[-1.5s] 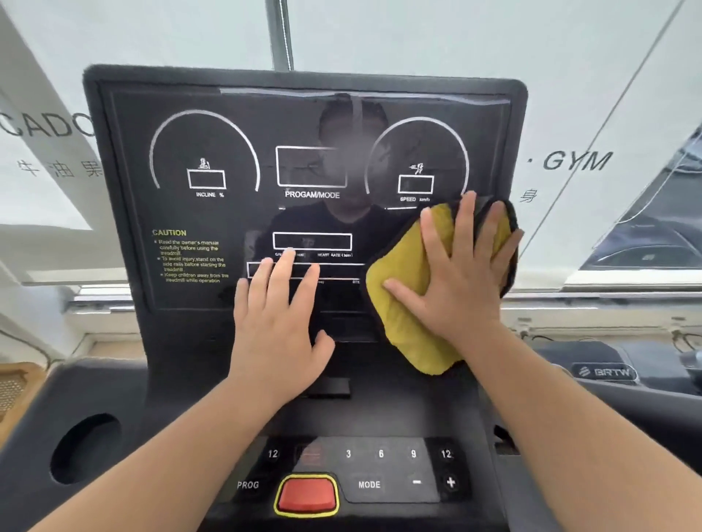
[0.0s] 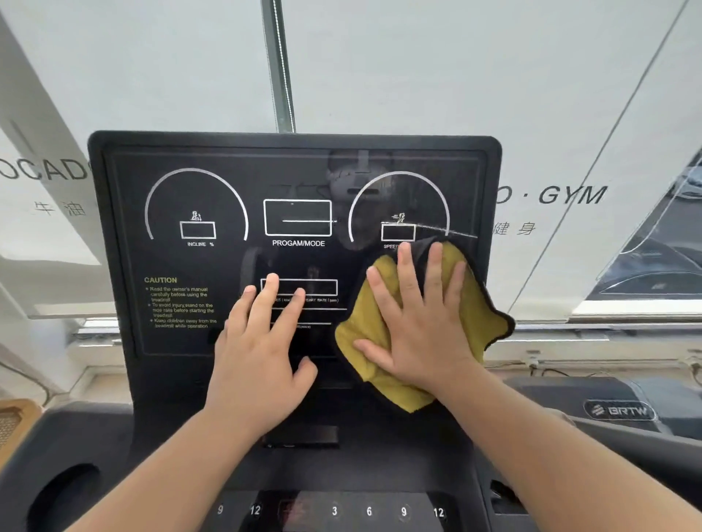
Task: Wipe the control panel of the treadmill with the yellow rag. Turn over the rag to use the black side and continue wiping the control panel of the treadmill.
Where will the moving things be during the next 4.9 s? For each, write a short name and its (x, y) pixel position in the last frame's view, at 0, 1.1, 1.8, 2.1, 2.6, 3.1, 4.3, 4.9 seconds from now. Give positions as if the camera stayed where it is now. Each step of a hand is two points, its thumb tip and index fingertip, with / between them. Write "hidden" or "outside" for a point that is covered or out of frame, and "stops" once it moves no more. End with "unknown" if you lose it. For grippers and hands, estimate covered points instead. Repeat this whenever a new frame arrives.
yellow and black rag: (421, 324) (411, 393) (426, 511) (386, 526) (414, 520) (411, 485) (395, 481) (404, 476)
left hand: (307, 361)/(295, 297) (316, 386)/(301, 337) (297, 527)/(292, 490) outside/(321, 509) (351, 458)/(343, 460) (344, 503)/(349, 501) (344, 465)/(346, 439) (353, 430)/(349, 429)
right hand: (357, 337)/(374, 265) (359, 425)/(378, 354) outside/(388, 457) outside/(366, 474) (446, 454)/(464, 460) (474, 525)/(460, 520) (429, 457)/(437, 416) (438, 450)/(447, 401)

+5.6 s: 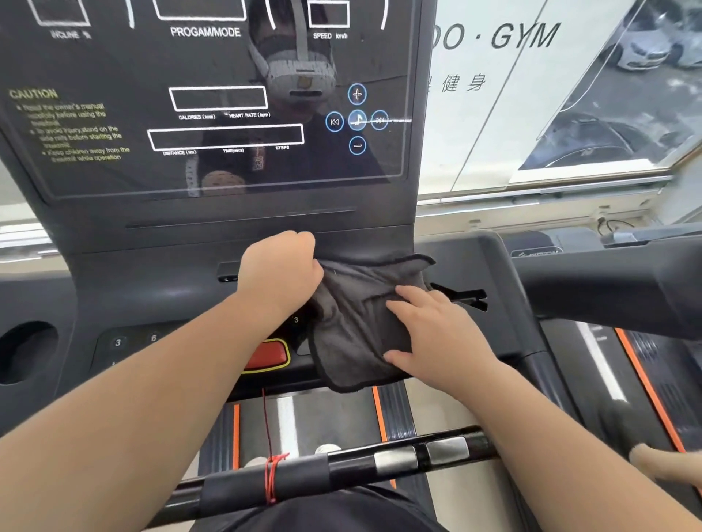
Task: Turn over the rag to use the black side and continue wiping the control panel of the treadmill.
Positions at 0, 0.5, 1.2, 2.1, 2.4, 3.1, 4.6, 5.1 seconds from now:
yellow and black rag: (370, 318) (363, 301) (359, 303) (278, 308) (148, 335) (124, 336) (117, 315) (81, 248)
left hand: (310, 254)/(302, 257) (237, 292)/(228, 287) (208, 322)/(194, 312) (85, 345)/(76, 329) (35, 347)/(37, 320) outside/(20, 314) (18, 330)/(32, 310) outside
right hand: (380, 348)/(386, 297) (312, 277)/(373, 234) (300, 305)/(341, 245) (207, 308)/(271, 244) (65, 363)/(111, 284) (47, 348)/(99, 272) (52, 339)/(68, 263) (33, 237)/(74, 162)

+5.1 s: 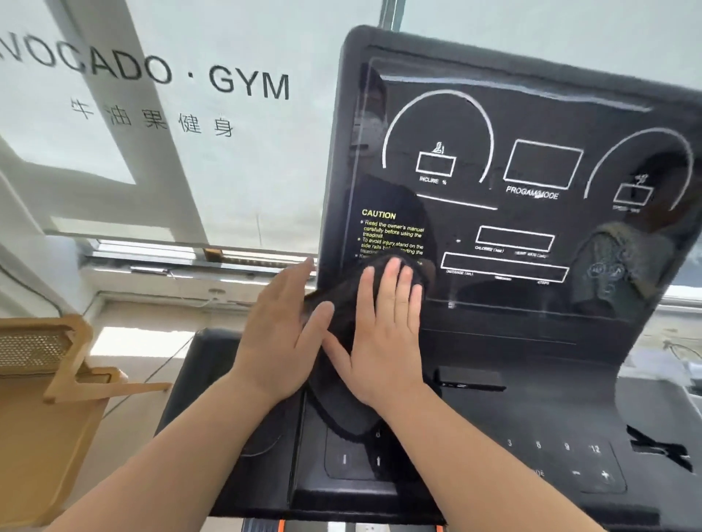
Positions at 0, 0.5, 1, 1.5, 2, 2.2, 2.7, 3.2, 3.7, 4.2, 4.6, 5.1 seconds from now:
yellow and black rag: (364, 342) (381, 206) (386, 250) (425, 131) (408, 259) (425, 231) (404, 182) (450, 224) (422, 224) (482, 273) (471, 162) (488, 287)
left hand: (325, 301)/(313, 259) (313, 243)/(308, 211) (303, 244)/(298, 214) (305, 234)/(326, 220) (309, 247)/(324, 230) (312, 243)/(333, 223) (309, 246)/(328, 225) (339, 263)/(329, 235) (338, 269)/(326, 235) (359, 284)/(326, 242) (361, 283)/(327, 239) (440, 312)/(403, 258)
right hand: (323, 323)/(374, 265) (315, 212)/(367, 118) (345, 276)/(335, 204) (371, 176)/(374, 63) (360, 297)/(337, 226) (382, 265)/(357, 195) (352, 230)/(338, 132) (397, 262)/(384, 183) (366, 254)/(380, 162) (431, 307)/(456, 225) (402, 177)/(472, 73) (439, 317)/(445, 247)

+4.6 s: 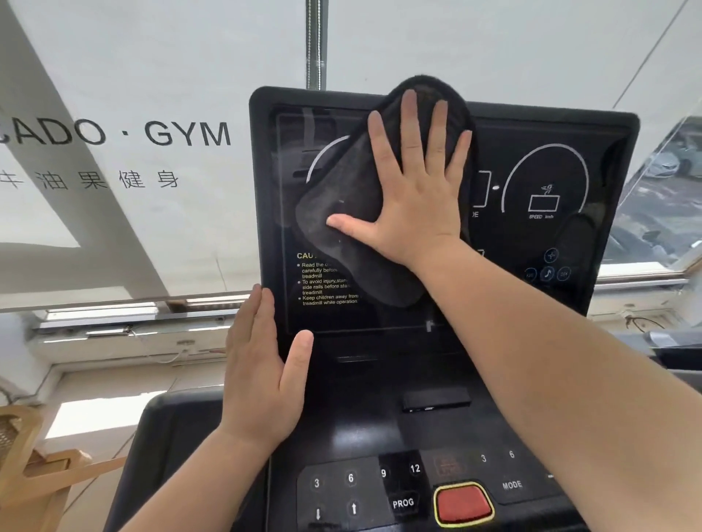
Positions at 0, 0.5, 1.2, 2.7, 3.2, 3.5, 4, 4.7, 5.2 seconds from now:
yellow and black rag: (393, 195) (436, 307) (443, 258) (568, 184) (520, 278) (574, 214) (512, 288) (539, 187) (561, 218)
left hand: (301, 330)/(267, 287) (389, 343)/(346, 294) (393, 368)/(356, 321) (442, 352)/(419, 305) (446, 348)/(412, 300) (444, 349)/(409, 305) (452, 341)/(425, 299) (472, 342)/(447, 300) (469, 346)/(449, 307)
right hand: (330, 217)/(378, 116) (395, 345)/(387, 276) (398, 286)/(393, 211) (515, 188)/(565, 110) (478, 302)/(476, 240) (533, 225)/(567, 150) (462, 320)/(470, 250) (478, 184)/(514, 98) (515, 214)/(563, 147)

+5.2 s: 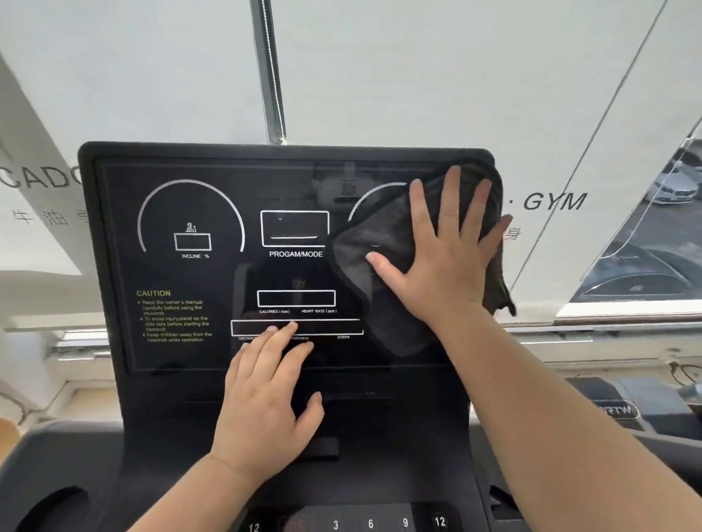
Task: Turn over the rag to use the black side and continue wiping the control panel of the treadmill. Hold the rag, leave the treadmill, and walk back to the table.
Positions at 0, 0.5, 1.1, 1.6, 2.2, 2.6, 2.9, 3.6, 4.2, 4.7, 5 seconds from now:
yellow and black rag: (422, 258) (415, 382) (337, 441) (340, 452) (293, 459) (388, 479) (353, 504) outside outside outside outside
left hand: (315, 394)/(306, 349) (266, 438)/(256, 396) (225, 474)/(214, 414) (193, 485)/(203, 419) (194, 474)/(198, 411) (209, 497)/(214, 434) (246, 525)/(248, 465) (274, 529)/outside (247, 493)/(246, 500) outside outside
right hand: (371, 253)/(419, 184) (377, 406)/(393, 346) (270, 457)/(286, 394) (277, 452)/(299, 392) (286, 457)/(293, 396) (391, 499)/(423, 425) (332, 526)/(378, 448) (408, 530)/outside (422, 519)/outside outside unknown

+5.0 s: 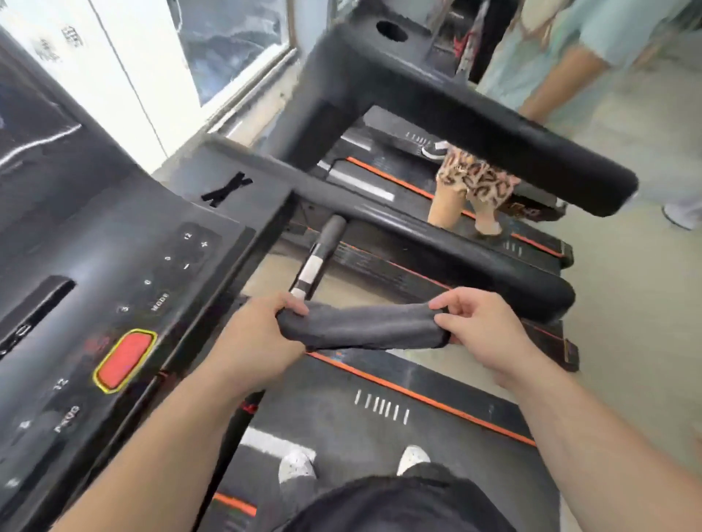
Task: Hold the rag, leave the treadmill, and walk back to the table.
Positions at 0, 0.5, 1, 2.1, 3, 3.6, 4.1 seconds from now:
yellow and black rag: (365, 326) (538, 378) (678, 443) outside outside outside outside
left hand: (298, 348)/(305, 317) (468, 353)/(488, 346) (626, 376)/(638, 386) outside outside outside outside
right hand: (435, 319)/(428, 311) (601, 400)/(600, 388) outside outside outside outside outside

